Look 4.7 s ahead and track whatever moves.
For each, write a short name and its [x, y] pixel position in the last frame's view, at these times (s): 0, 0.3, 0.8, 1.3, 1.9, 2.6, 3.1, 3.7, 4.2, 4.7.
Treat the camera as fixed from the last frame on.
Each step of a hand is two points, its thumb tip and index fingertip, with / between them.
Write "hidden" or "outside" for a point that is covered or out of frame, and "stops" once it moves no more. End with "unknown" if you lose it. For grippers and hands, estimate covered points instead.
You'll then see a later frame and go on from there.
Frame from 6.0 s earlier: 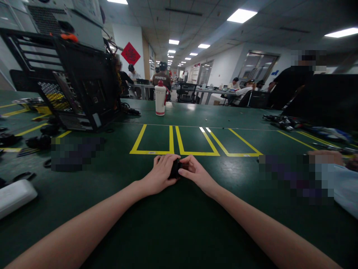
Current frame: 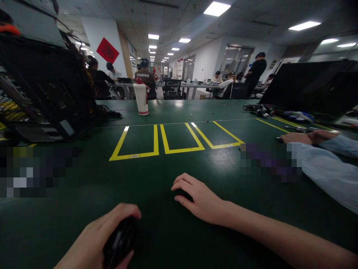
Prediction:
black computer mouse: [120, 241] [156, 165] [160, 162] [158, 168] stops
left hand: [127, 249]/[136, 215] [161, 172]/[162, 154] [167, 168]/[165, 151] [161, 178]/[164, 154] stops
right hand: [179, 199]/[172, 191] [168, 166]/[166, 165] [163, 159]/[165, 154] [163, 173]/[162, 160] [163, 167]/[162, 160] [162, 168]/[161, 159] [162, 168]/[161, 161] [163, 169]/[161, 162] [162, 175]/[161, 162] [162, 176]/[161, 162]

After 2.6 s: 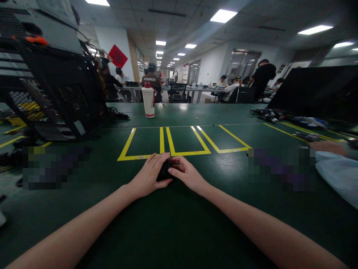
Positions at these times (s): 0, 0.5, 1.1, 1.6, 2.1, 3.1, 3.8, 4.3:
right hand: [170, 170]/[169, 161] [170, 170]/[169, 163] [171, 172]/[169, 164] [169, 177]/[168, 164] [170, 178]/[169, 164] [170, 174]/[168, 163] stops

